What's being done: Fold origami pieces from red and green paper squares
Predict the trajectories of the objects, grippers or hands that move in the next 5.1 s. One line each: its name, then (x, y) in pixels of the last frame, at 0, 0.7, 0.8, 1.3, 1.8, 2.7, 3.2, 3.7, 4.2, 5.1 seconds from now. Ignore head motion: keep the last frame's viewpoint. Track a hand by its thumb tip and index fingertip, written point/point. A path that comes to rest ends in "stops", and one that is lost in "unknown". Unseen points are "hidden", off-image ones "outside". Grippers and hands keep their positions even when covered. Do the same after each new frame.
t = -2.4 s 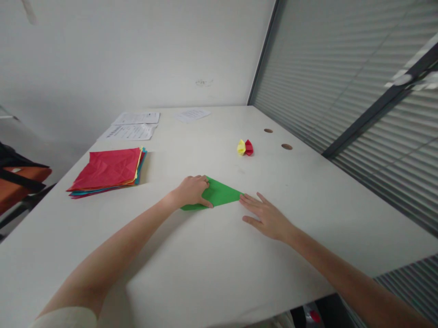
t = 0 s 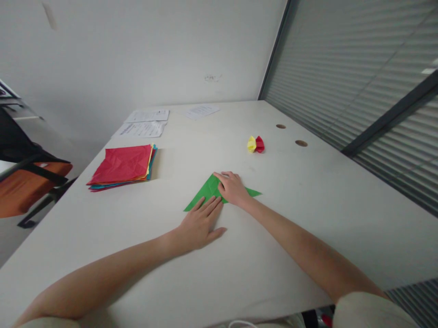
green origami paper: (215, 190) (215, 194) (215, 194) (216, 192) (216, 192) (215, 183) (214, 182) (215, 181) (219, 183) (220, 169)
left hand: (225, 231)/(225, 205) (189, 236)/(191, 212) (184, 235)/(186, 214) (202, 220)/(204, 204) (207, 209)/(206, 207) (218, 202)/(219, 192) (214, 197)/(213, 192) (210, 194)/(211, 194) (218, 202)/(219, 192) (211, 169)/(214, 173)
right hand: (220, 183)/(214, 174) (220, 183)/(214, 174) (220, 183)/(214, 174) (220, 183)/(214, 174) (221, 182)/(214, 173) (232, 196)/(230, 196) (234, 196)/(232, 195) (232, 200)/(228, 192) (239, 196)/(236, 194) (254, 175)/(245, 163)

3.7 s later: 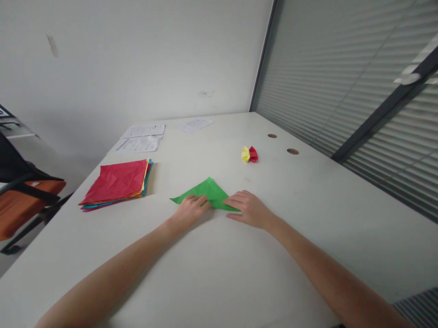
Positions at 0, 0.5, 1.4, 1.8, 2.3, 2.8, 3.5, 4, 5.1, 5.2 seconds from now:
green origami paper: (211, 194) (214, 195) (214, 182) (220, 191) (220, 195) (223, 196) (214, 184) (209, 195) (226, 194) (226, 196)
left hand: (206, 207)/(207, 207) (215, 216)/(215, 205) (205, 183)/(209, 187) (212, 191)/(215, 194) (212, 190)/(215, 193) (209, 197)/(215, 187) (215, 199)/(213, 198) (202, 183)/(204, 182) (219, 171)/(220, 176) (219, 173)/(220, 178)
right hand: (228, 213)/(224, 205) (234, 208)/(232, 207) (247, 187)/(238, 174) (241, 188)/(243, 188) (244, 194)/(239, 187) (244, 191)/(241, 188) (236, 198)/(235, 197) (234, 199)/(235, 203) (209, 164)/(211, 166) (208, 165)/(211, 167)

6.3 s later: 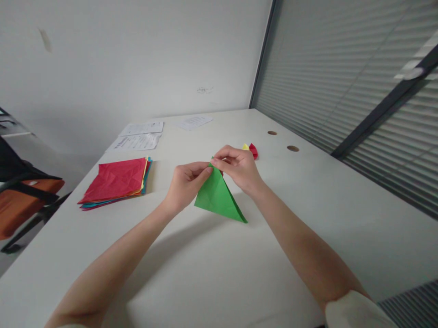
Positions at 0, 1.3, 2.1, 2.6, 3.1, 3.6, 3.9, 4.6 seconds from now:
green origami paper: (218, 196) (219, 183) (220, 183) (219, 184) (218, 176) (220, 167) (216, 165) (213, 169)
left hand: (214, 169)/(220, 169) (211, 167)/(212, 169) (211, 167)/(213, 170) (211, 167)/(213, 171) (209, 165)/(209, 164) (202, 159)/(206, 158) (199, 158)/(200, 154) (195, 156)/(185, 178)
right hand: (210, 162)/(213, 163) (226, 145)/(226, 148) (224, 145)/(225, 152) (225, 146)/(226, 153) (224, 147)/(226, 152) (234, 141)/(237, 146) (234, 140)/(235, 145) (231, 142)/(234, 150)

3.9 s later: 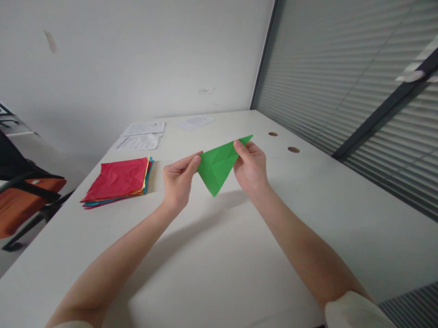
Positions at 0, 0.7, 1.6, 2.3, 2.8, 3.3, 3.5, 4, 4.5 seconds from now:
green origami paper: (218, 165) (214, 169) (211, 175) (217, 188) (217, 188) (231, 173) (231, 173) (234, 169) (219, 187)
left hand: (201, 158)/(202, 154) (197, 156)/(187, 177) (205, 162)/(196, 178) (216, 171)/(205, 185) (216, 173)/(211, 186) (218, 183)/(218, 158) (213, 186)/(222, 163) (206, 181)/(221, 172) (217, 172)/(205, 187)
right hand: (235, 141)/(237, 146) (232, 143)/(235, 151) (229, 147)/(230, 148) (217, 167)/(218, 173) (216, 168)/(215, 170) (227, 154)/(228, 157) (229, 154)/(229, 156) (234, 150)/(234, 151) (213, 167)/(213, 171)

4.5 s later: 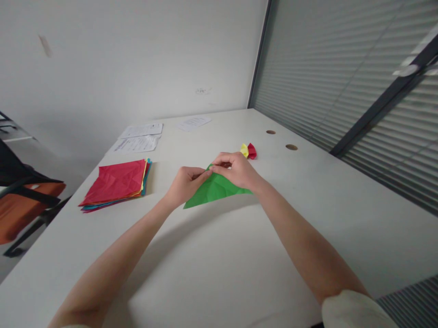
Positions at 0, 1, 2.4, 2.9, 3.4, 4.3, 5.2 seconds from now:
green origami paper: (216, 188) (222, 179) (232, 166) (208, 191) (234, 165) (204, 163) (213, 187)
left hand: (214, 173)/(202, 187) (204, 166)/(203, 172) (202, 177)/(203, 186) (206, 182)/(195, 192) (190, 166)/(191, 168) (206, 177)/(206, 151) (209, 198)/(211, 190)
right hand: (209, 168)/(210, 171) (218, 159)/(220, 162) (233, 146)/(234, 149) (204, 173)/(205, 176) (232, 147)/(234, 150) (220, 163)/(220, 166) (227, 199)/(218, 196)

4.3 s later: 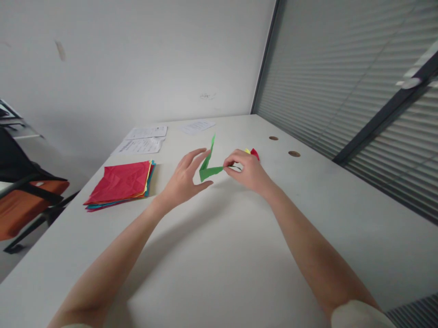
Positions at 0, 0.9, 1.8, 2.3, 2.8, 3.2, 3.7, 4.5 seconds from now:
green origami paper: (209, 167) (217, 190) stops
left hand: (211, 180)/(211, 155) (212, 201)/(214, 193) (219, 212)/(222, 205) (222, 216)/(221, 206) (220, 215)/(223, 210) (221, 215)/(222, 211) (218, 213)/(223, 206) (219, 212)/(227, 206)
right hand: (225, 166)/(225, 170) (230, 202)/(221, 199) (233, 195)/(232, 199) (220, 181)/(223, 185) (222, 181)/(224, 182) stops

